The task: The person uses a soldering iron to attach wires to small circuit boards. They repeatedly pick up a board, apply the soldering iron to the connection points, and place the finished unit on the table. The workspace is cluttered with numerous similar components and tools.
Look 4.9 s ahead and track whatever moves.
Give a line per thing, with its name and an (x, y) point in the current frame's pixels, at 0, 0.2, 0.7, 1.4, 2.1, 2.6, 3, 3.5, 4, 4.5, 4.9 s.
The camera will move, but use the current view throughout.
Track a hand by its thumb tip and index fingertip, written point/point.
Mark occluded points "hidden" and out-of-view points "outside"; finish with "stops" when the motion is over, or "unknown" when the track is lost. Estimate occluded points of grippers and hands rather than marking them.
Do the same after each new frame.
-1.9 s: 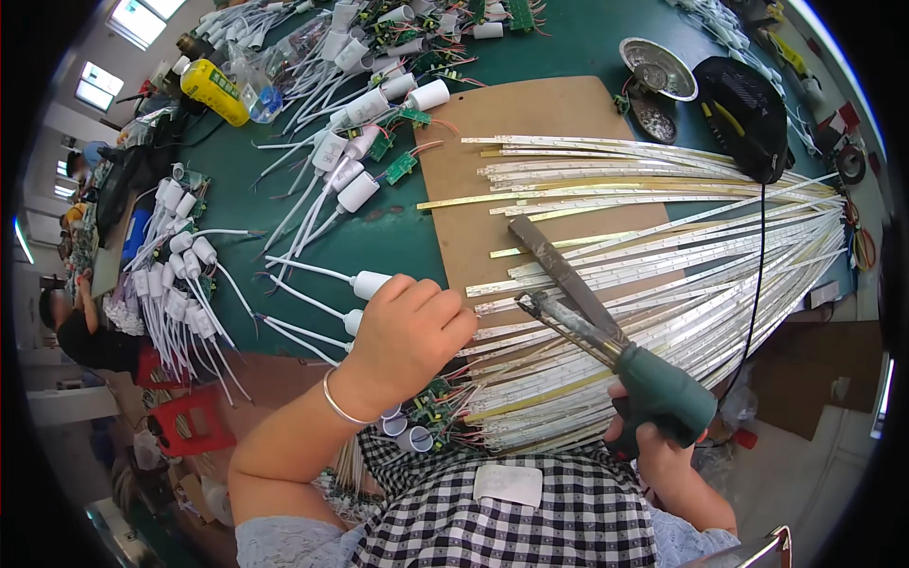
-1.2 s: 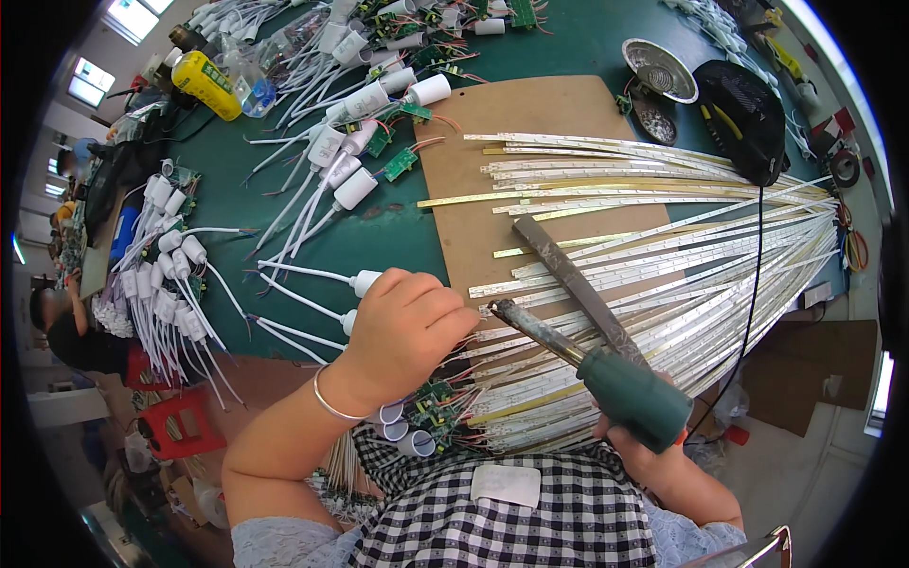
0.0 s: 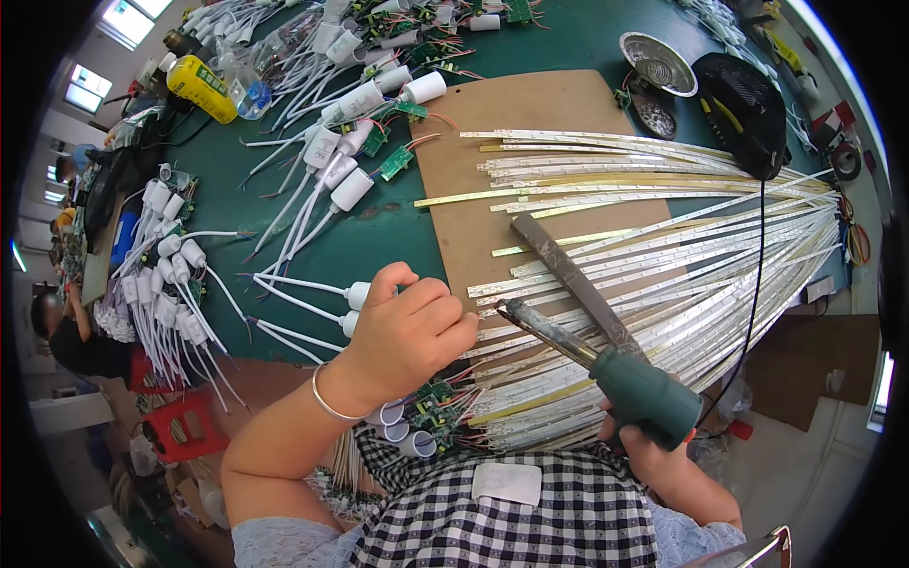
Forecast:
green soldering gun: (633, 386) (625, 389) (613, 390) (611, 390) (614, 394) (615, 393) (617, 393) (618, 393) (614, 392) (631, 390) (631, 390)
right hand: (604, 434)/(604, 401) (596, 439)/(599, 401) (587, 442)/(592, 401) stops

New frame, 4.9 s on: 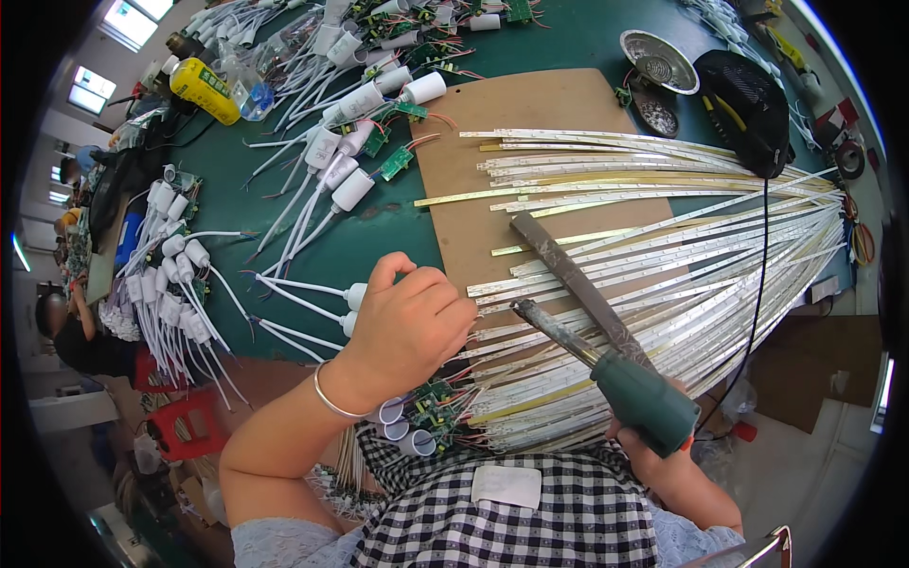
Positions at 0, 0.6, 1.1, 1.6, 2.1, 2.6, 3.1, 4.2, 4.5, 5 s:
green soldering gun: (632, 390) (631, 393) (619, 393) (620, 392) (613, 391) (616, 393) (611, 393) (613, 390) (650, 383) (687, 375)
right hand: (604, 438)/(608, 405) (602, 443)/(606, 407) (590, 445)/(598, 403) (591, 444)/(599, 400) (586, 446)/(595, 403) (586, 445)/(597, 399) (586, 444)/(596, 405) (587, 446)/(595, 401) (621, 428)/(616, 384) (678, 432)/(630, 377)

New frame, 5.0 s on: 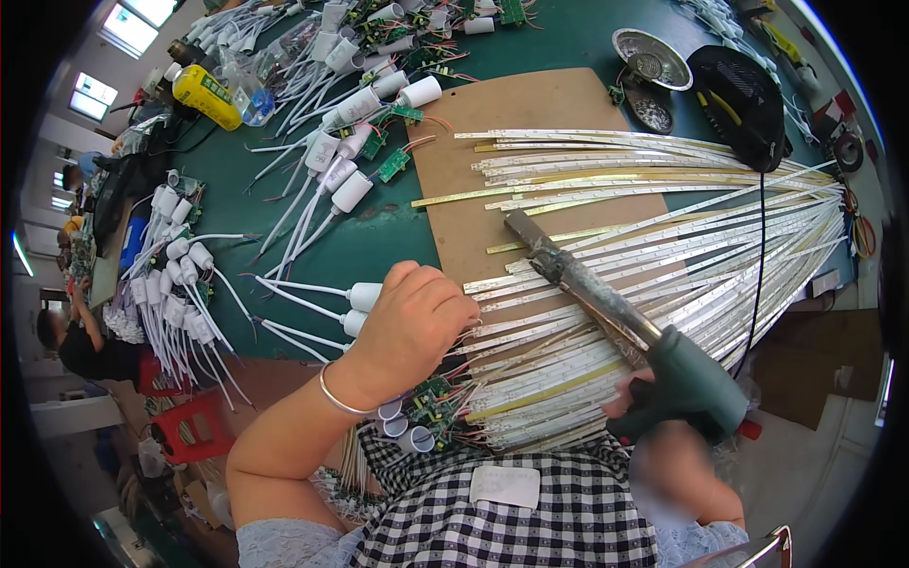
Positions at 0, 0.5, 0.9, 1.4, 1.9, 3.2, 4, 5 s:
green soldering gun: (685, 369) (697, 320) (584, 291) (442, 326) (509, 304) (620, 398) (659, 379) (676, 362)
left hand: (459, 324)/(469, 316) (463, 320)/(467, 316) (470, 314)/(470, 301) (462, 320)/(467, 292) (462, 317)/(466, 302) (466, 319)/(462, 321) stops
right hand: (676, 426)/(628, 373) (642, 394)/(652, 326) (549, 350)/(575, 272) (487, 336)/(460, 289) (526, 333)/(524, 273) (595, 444)/(598, 403) (629, 431)/(626, 374) (649, 414)/(646, 359)

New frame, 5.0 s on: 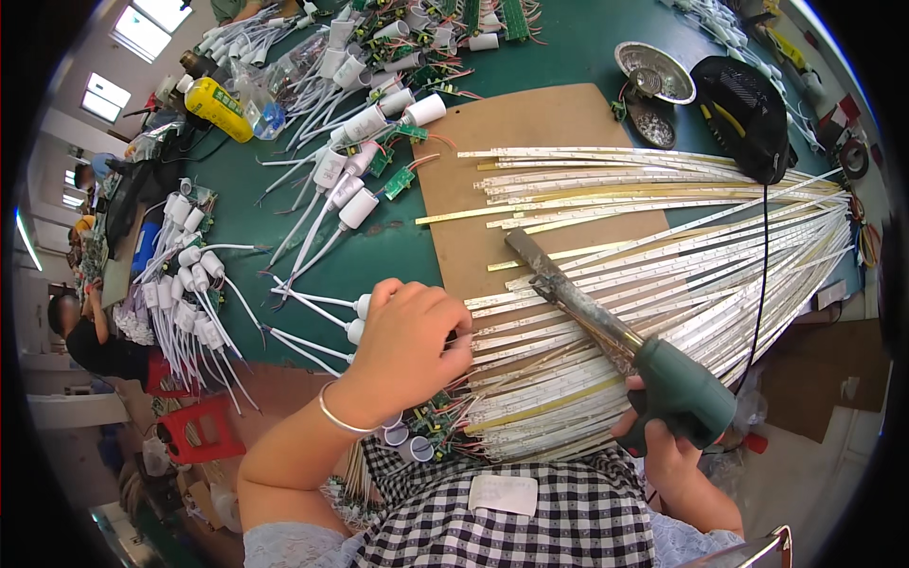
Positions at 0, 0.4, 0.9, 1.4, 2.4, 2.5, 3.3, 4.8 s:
green soldering gun: (673, 378) (688, 372) (699, 366) (688, 362) (628, 395) (626, 396) (626, 394) (612, 396)
white socket with cable and circuit board: (365, 305) (362, 314) (358, 324) stops
white socket with cable and circuit board: (358, 207) (358, 207) (365, 202) (348, 237) (373, 295) stops
left hand: (460, 341)/(459, 331) (405, 353)/(405, 324) (425, 161)/(419, 152) (432, 213)/(424, 211) (457, 340)/(465, 325) stops
right hand: (644, 430)/(644, 375) (659, 423)/(663, 367) (673, 413)/(667, 364) (663, 413)/(662, 360) (606, 440)/(599, 396) (601, 442)/(596, 404) (594, 440)/(590, 411) (589, 445)/(587, 416)

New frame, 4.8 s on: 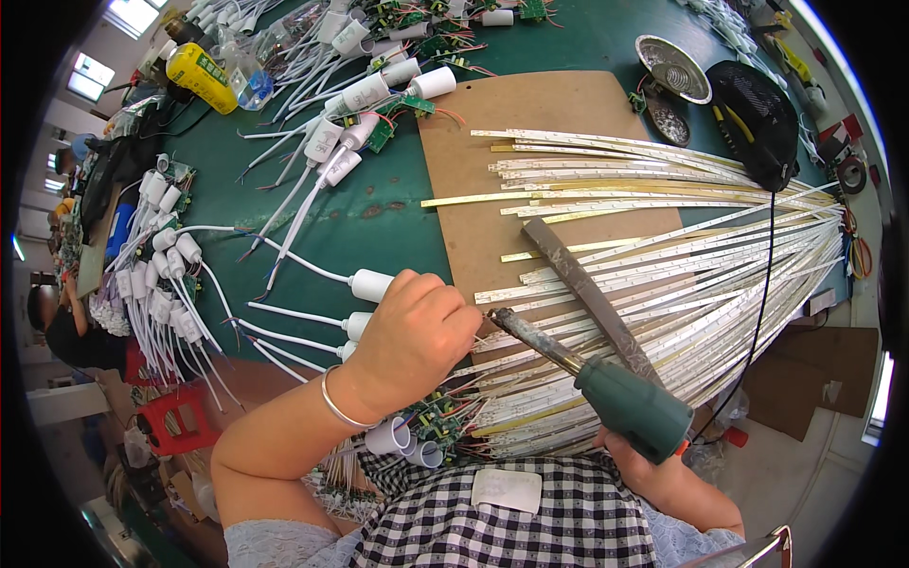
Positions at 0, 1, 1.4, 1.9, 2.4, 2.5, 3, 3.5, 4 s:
green soldering gun: (619, 395) (635, 393) (634, 393) (635, 396) (635, 394) (635, 395) (622, 399) (641, 397) (671, 390)
left hand: (461, 339)/(470, 324) (465, 333)/(472, 320) (464, 333)/(470, 319) (463, 321)/(465, 319) stops
right hand: (596, 444)/(594, 415) (623, 433)/(618, 392) (615, 438)/(611, 409) (609, 440)/(608, 414) (611, 441)/(608, 412) (611, 441)/(608, 412) (598, 450)/(597, 413) (605, 442)/(604, 414) (644, 443)/(636, 386)

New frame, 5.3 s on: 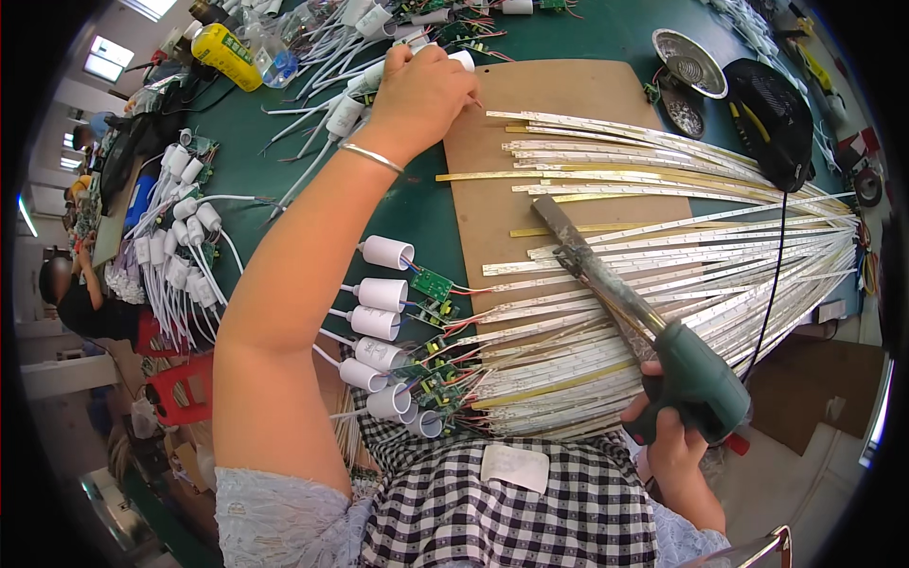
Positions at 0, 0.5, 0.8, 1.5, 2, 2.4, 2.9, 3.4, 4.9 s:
white socket with cable and circuit board: (376, 77) (344, 62) (389, 214) (403, 232) (415, 242) (410, 254) (395, 237) (400, 239) (419, 251)
left hand: (459, 98)/(468, 96) outside (481, 238)/(481, 233) (470, 239)/(476, 224) (429, 257)/(441, 224) (426, 268)/(428, 250) (417, 254)/(418, 250) (439, 231)/(431, 232) (492, 290)/(490, 284)

